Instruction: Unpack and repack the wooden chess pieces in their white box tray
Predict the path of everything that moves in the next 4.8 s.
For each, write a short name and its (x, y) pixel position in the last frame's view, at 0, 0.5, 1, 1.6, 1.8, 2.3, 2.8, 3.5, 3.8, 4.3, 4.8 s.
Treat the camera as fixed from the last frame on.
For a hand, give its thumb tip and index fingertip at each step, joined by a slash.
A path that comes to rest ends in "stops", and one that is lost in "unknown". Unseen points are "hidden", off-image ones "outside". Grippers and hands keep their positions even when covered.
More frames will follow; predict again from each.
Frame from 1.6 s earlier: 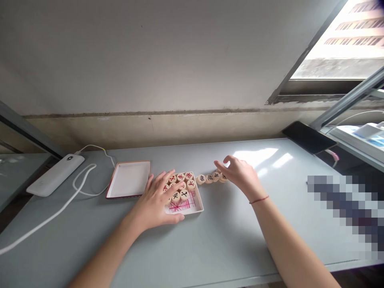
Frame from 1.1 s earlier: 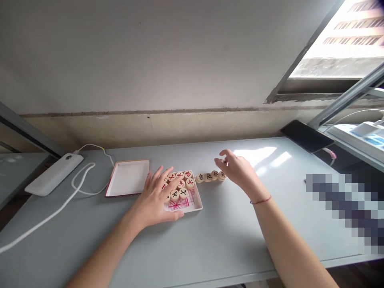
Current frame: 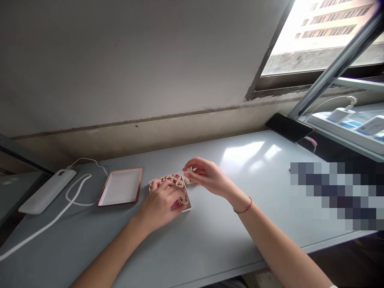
wooden chess piece stack, black character: (188, 173) (188, 184) (182, 192) stops
wooden chess piece stack, black character: hidden hidden hidden (189, 179) (183, 178) (161, 201) (164, 198) (162, 204) (161, 206) (161, 203) (155, 208)
left hand: (182, 201)/(182, 202) (174, 199)/(175, 193) (163, 217)/(165, 187) (161, 217)/(165, 185) (164, 212)/(163, 183) (161, 206)/(163, 200) (153, 209)/(161, 210) (151, 212)/(162, 213) (152, 211)/(160, 212) (148, 212)/(155, 213) (148, 211)/(155, 212)
right hand: (186, 173)/(186, 172) (187, 192)/(181, 189) (186, 197)/(177, 191) (189, 181)/(184, 179) (180, 184)/(178, 178) (160, 208)/(165, 201) (167, 198)/(169, 192) (168, 203)/(166, 197) (171, 203)/(165, 198) (170, 208)/(160, 204) (163, 210)/(159, 208)

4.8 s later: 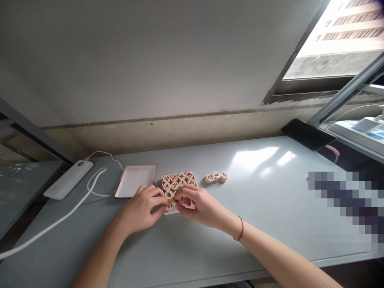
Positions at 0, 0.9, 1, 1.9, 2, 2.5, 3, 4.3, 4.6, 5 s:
wooden chess piece stack, black character: (209, 178) (209, 178) (209, 178) (191, 183) (188, 183) (182, 194) (183, 200) (179, 202) (179, 202) hidden
wooden chess piece stack, black character: (217, 176) (217, 176) (217, 176) (217, 176) (217, 176) (217, 176) (217, 176) (214, 174) (205, 177) (190, 191)
left hand: (163, 206)/(169, 208) (164, 195)/(174, 193) (167, 196)/(175, 190) (185, 195)/(186, 176) (187, 192)/(189, 176) (181, 197)/(185, 193) (179, 207)/(183, 205) (177, 210)/(180, 185) (185, 205)/(182, 182) (183, 195)/(185, 187)
right hand: (178, 207)/(174, 204) (176, 213)/(177, 214) (176, 215)/(175, 214) (190, 183)/(189, 178) (187, 185)/(186, 180) (190, 182)/(188, 181) (193, 191)/(185, 189) (222, 181)/(214, 181) (206, 181)/(201, 180) (189, 196)/(185, 194)

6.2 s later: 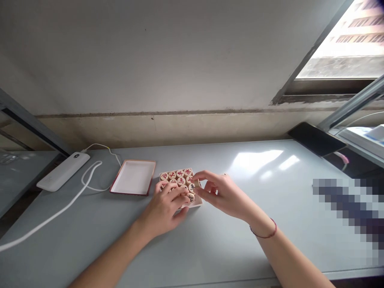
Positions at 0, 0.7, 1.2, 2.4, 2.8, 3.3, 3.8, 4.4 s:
Chinese chess box lid: (133, 177) (133, 177) (133, 177) (133, 177) (133, 177) (135, 172) (178, 168) (177, 185)
wooden chess piece stack, black character: (223, 178) (223, 178) (223, 178) (200, 198) (195, 195) (193, 194) (193, 194) hidden
left hand: (185, 204)/(189, 203) (185, 207)/(186, 191) (187, 206)/(196, 195) (189, 205)/(193, 195) (190, 202)/(187, 189) (146, 184)/(148, 185) (157, 185)/(157, 166) (160, 189)/(161, 185)
right hand: (196, 189)/(192, 185) (196, 202)/(186, 201) (219, 179)/(216, 168) (205, 201)/(194, 200) (199, 200)/(192, 200) (197, 187)/(193, 188) (199, 177)/(199, 162) (192, 185)/(187, 179)

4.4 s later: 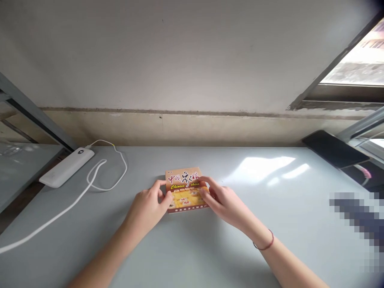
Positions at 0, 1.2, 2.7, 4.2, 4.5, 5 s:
Chinese chess box lid: (186, 190) (188, 178) stops
left hand: (168, 193)/(168, 188) (163, 161)/(161, 168) (162, 166)/(160, 172) (163, 166)/(160, 171) (162, 166)/(161, 172) (181, 180)/(183, 176)
right hand: (203, 191)/(196, 184) (207, 161)/(210, 166) (210, 165)/(212, 170) (210, 165)/(212, 171) (210, 165)/(212, 171) (207, 162)/(207, 174)

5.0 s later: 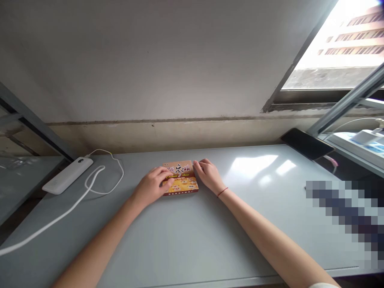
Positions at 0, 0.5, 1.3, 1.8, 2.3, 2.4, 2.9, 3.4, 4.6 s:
Chinese chess box lid: (180, 178) (175, 167) (135, 182) stops
wooden chess piece, red character: hidden hidden (165, 168) (165, 168) (165, 167) (165, 167) (164, 166) (197, 160) (193, 158)
left hand: (172, 179)/(174, 176) (179, 183)/(182, 169) (154, 178)/(154, 176) (158, 179)/(161, 179) (159, 169)/(161, 165) (162, 167)/(162, 166) (168, 165)/(168, 167) (163, 166)/(165, 164) (163, 165)/(162, 170)
right hand: (195, 162)/(196, 174) (190, 166)/(183, 162) (195, 169)/(196, 176) (191, 172)/(194, 179) (191, 171)/(193, 178) (192, 172)/(193, 178) (190, 168)/(189, 166) (195, 163)/(192, 154) (191, 168)/(189, 165)

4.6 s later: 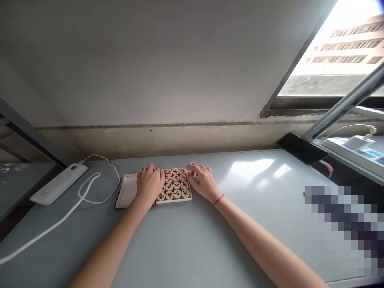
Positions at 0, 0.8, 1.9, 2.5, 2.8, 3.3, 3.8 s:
left hand: (162, 171)/(160, 177) (161, 174)/(163, 176) (156, 173)/(159, 173) (156, 173)/(158, 171) (161, 172)/(161, 177) (167, 173)/(164, 176) (175, 177)/(173, 176)
right hand: (191, 174)/(188, 171) (191, 173)/(188, 171) (195, 167)/(191, 165) (194, 167)/(191, 163) (187, 170)/(185, 170) (183, 170)/(183, 173) (177, 179)/(173, 173)

